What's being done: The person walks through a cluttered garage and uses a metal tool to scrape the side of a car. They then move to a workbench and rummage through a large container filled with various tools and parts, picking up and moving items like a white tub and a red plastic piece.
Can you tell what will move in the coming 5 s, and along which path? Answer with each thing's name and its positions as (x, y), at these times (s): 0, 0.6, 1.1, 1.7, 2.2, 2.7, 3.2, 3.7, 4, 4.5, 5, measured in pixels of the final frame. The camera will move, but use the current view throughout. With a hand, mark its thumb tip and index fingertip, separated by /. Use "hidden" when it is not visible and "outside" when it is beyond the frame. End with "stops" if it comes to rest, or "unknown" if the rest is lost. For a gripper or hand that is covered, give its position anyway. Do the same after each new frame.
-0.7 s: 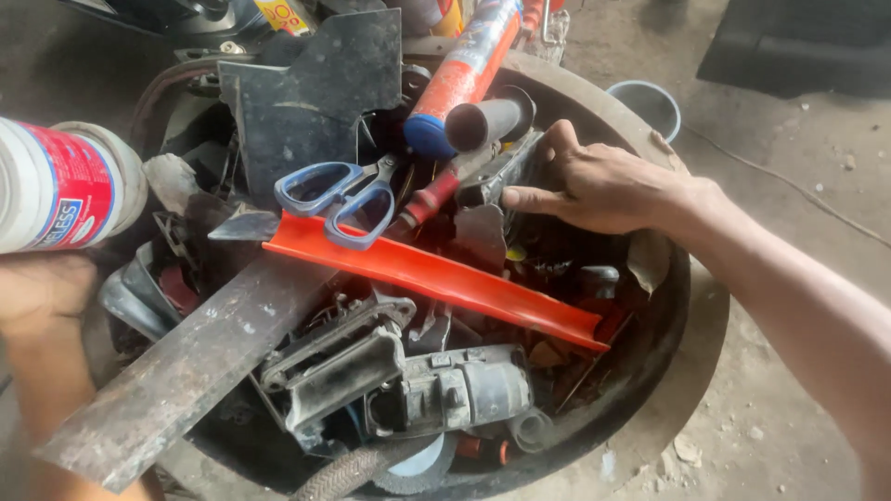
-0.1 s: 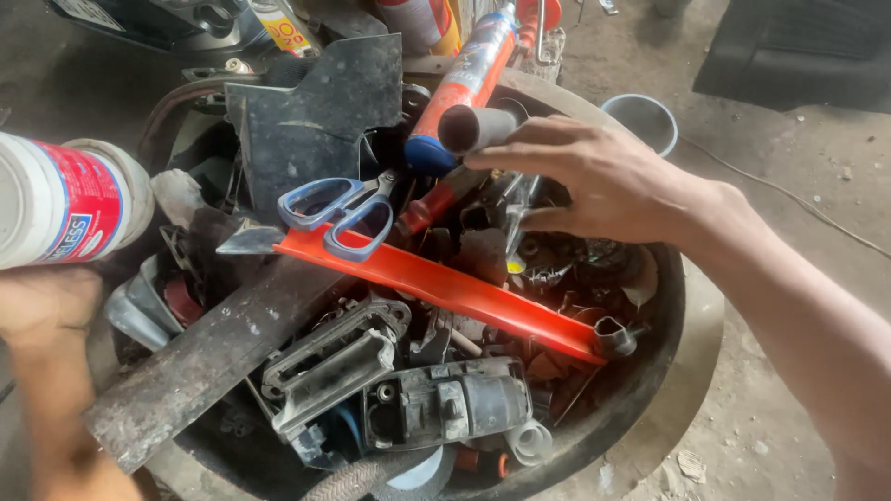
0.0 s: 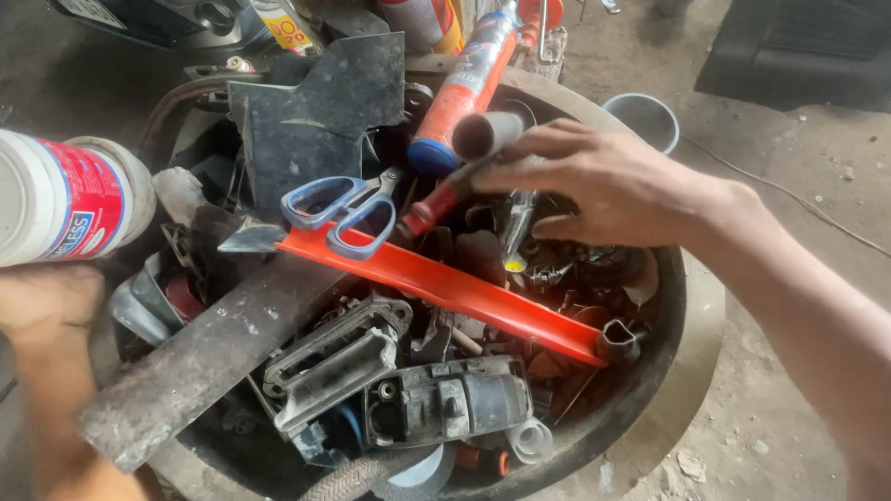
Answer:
white tub with red label: (72, 199) (35, 200) (41, 194) (36, 192) (41, 192) (34, 191) (35, 193) (35, 194) (35, 193) (37, 186) (33, 194)
gray metal pipe: (490, 132) (490, 132) (490, 132) (552, 70) (614, 108) (601, 124) stops
metal bracket with ring: (518, 220) (573, 339) stops
dirty brown rag: hidden hidden hidden (532, 127) (547, 134) (567, 184) (588, 236) (610, 289) (554, 279) stops
orange-handled tool: hidden (480, 236) (480, 236) hidden hidden (533, 247) (535, 267) (558, 232) (543, 258) hidden hidden
white plastic piece: hidden hidden hidden hidden hidden hidden (487, 223) (584, 277) (535, 278) stops
left hand: outside/(22, 169) outside outside outside outside outside outside outside outside outside outside
right hand: (529, 244)/(474, 178) (660, 256)/(604, 228) (569, 237)/(488, 215) (558, 195)/(537, 182) (557, 210)/(534, 195) (519, 245)/(493, 186) (516, 257)/(469, 175) (616, 282)/(565, 233) (532, 248)/(524, 216) (516, 224)/(507, 207) (528, 211)/(503, 184)

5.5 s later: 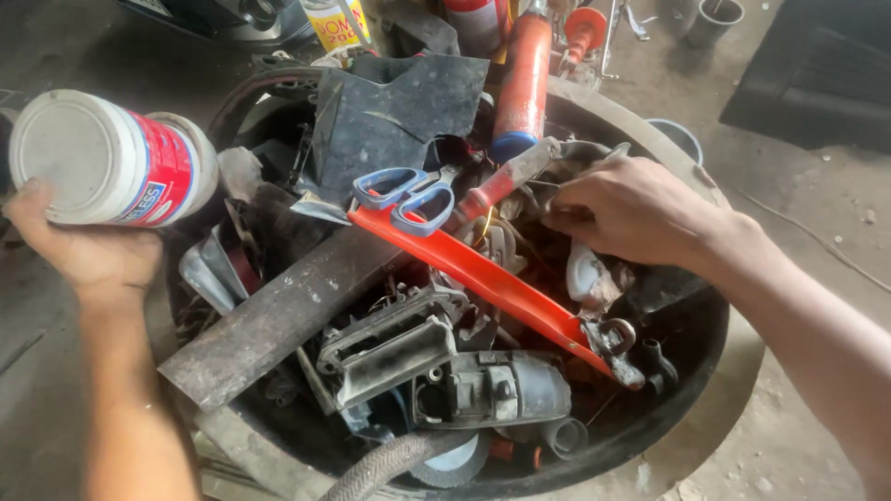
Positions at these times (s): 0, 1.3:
white tub with red label: (111, 160) (261, 177)
left hand: (37, 187)/(70, 129) (154, 215)/(226, 148)
right hand: (563, 220)/(578, 206) (588, 248)/(563, 204)

